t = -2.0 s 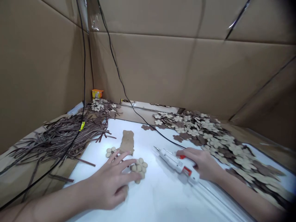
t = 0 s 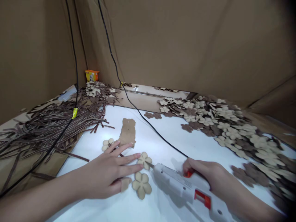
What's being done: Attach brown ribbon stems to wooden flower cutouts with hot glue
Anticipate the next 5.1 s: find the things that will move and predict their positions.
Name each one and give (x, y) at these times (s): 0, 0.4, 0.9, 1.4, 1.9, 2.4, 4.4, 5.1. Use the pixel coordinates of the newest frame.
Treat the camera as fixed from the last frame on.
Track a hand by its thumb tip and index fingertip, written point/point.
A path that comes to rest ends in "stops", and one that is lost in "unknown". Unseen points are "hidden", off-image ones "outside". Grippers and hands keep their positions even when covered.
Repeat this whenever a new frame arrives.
white hot glue gun with red trigger: (187, 192) (189, 185) (211, 181) (192, 217) (192, 214) (193, 217) (200, 155) (205, 164)
left hand: (127, 181)/(146, 168) (126, 179)/(146, 168) (120, 178)/(144, 172) (116, 190)/(141, 196) (116, 190)/(140, 196) (116, 190)/(141, 196) (67, 140)/(65, 144) (54, 106)/(53, 115)
right hand: (195, 179)/(187, 177) (200, 182)/(190, 177) (211, 175)/(199, 165) (205, 206)/(191, 201) (200, 204)/(194, 202) (203, 206)/(195, 203) (212, 154)/(196, 143) unknown

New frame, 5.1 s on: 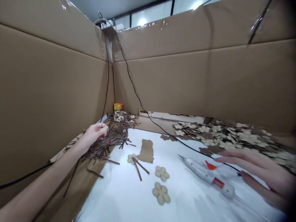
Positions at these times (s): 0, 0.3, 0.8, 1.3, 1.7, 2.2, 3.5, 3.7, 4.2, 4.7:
brown ribbon strip: (110, 137) (135, 137) (172, 166) (177, 173) (173, 175) (172, 199) (172, 193) (173, 195) (177, 189) (173, 190)
left hand: (111, 127)/(107, 132) (134, 134)/(129, 138) (156, 162)/(148, 164) (173, 164)/(169, 172) (174, 169)/(179, 182) (177, 181)/(177, 189) (181, 183)/(181, 187) (182, 187)/(182, 191) (187, 193)/(188, 198) (182, 182)/(184, 187)

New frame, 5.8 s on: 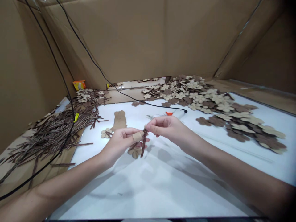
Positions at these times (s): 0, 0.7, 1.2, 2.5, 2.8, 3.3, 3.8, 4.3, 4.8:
beige wooden flower cutout: (135, 150) (135, 150) (135, 150) (135, 150) (135, 150) (135, 150) (129, 155) stops
brown ribbon strip: (144, 142) (141, 145) (139, 144) (109, 165) (113, 163) (118, 162) (118, 166) (118, 169) (118, 172)
left hand: (147, 132)/(150, 137) (148, 133)/(146, 136) (146, 131)/(143, 136) (119, 154)/(113, 165) (123, 152)/(118, 162) (129, 151)/(124, 159) (128, 152)/(125, 161) (129, 157)/(124, 165) (129, 159)/(124, 165)
right hand: (145, 128)/(148, 133) (145, 128)/(145, 134) (144, 126)/(144, 132) (136, 162)/(139, 154) (139, 150)/(130, 148) (130, 148)/(130, 150) (130, 147)/(131, 154) (130, 148)/(133, 154) (133, 150)/(134, 155)

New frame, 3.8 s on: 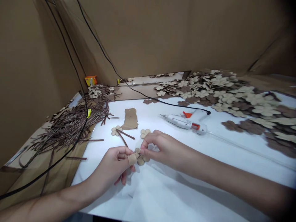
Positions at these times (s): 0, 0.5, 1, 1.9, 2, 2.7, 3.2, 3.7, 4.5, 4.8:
left hand: (140, 154)/(136, 163) (140, 159)/(135, 167) (140, 161)/(134, 167) (140, 160)/(134, 168) (140, 161)/(134, 168) (136, 164)/(134, 167) stops
right hand: (142, 150)/(143, 156) (142, 150)/(145, 156) (145, 152)/(145, 157) (146, 155)/(147, 159) (146, 155)/(145, 158) (146, 155)/(145, 158) (147, 155)/(147, 159) (146, 155)/(146, 158) (144, 156)/(143, 159) (143, 157)/(143, 160)

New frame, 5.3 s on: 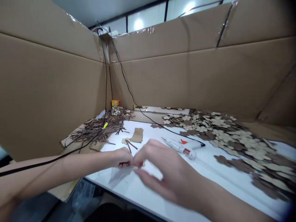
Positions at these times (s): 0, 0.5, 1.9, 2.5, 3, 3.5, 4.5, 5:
beige wooden flower cutout: (139, 161) (140, 161) (138, 156) (141, 149) (139, 144) (138, 146) (137, 151) (137, 154)
brown ribbon strip: (129, 165) (129, 165) (127, 165) (132, 158) (130, 154) (131, 156) (130, 150) (127, 152)

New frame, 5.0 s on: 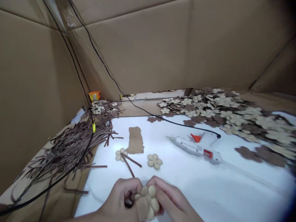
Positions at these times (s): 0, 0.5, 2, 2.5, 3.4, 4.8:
beige wooden flower cutout: (148, 201) outside outside (137, 178) (143, 187) (156, 210)
brown ribbon strip: (129, 201) outside outside (130, 214) (127, 218) outside
brown ribbon strip: hidden hidden (131, 166) (165, 172) (154, 178) (148, 185)
left hand: (160, 207)/(139, 205) outside outside (138, 177)/(143, 166) (146, 189)/(152, 183) (161, 211)/(161, 211)
right hand: (148, 182)/(152, 201) (188, 159)/(179, 165) (123, 170)/(127, 166) (165, 180)/(162, 179) (156, 178)/(151, 177) (154, 190)/(145, 183)

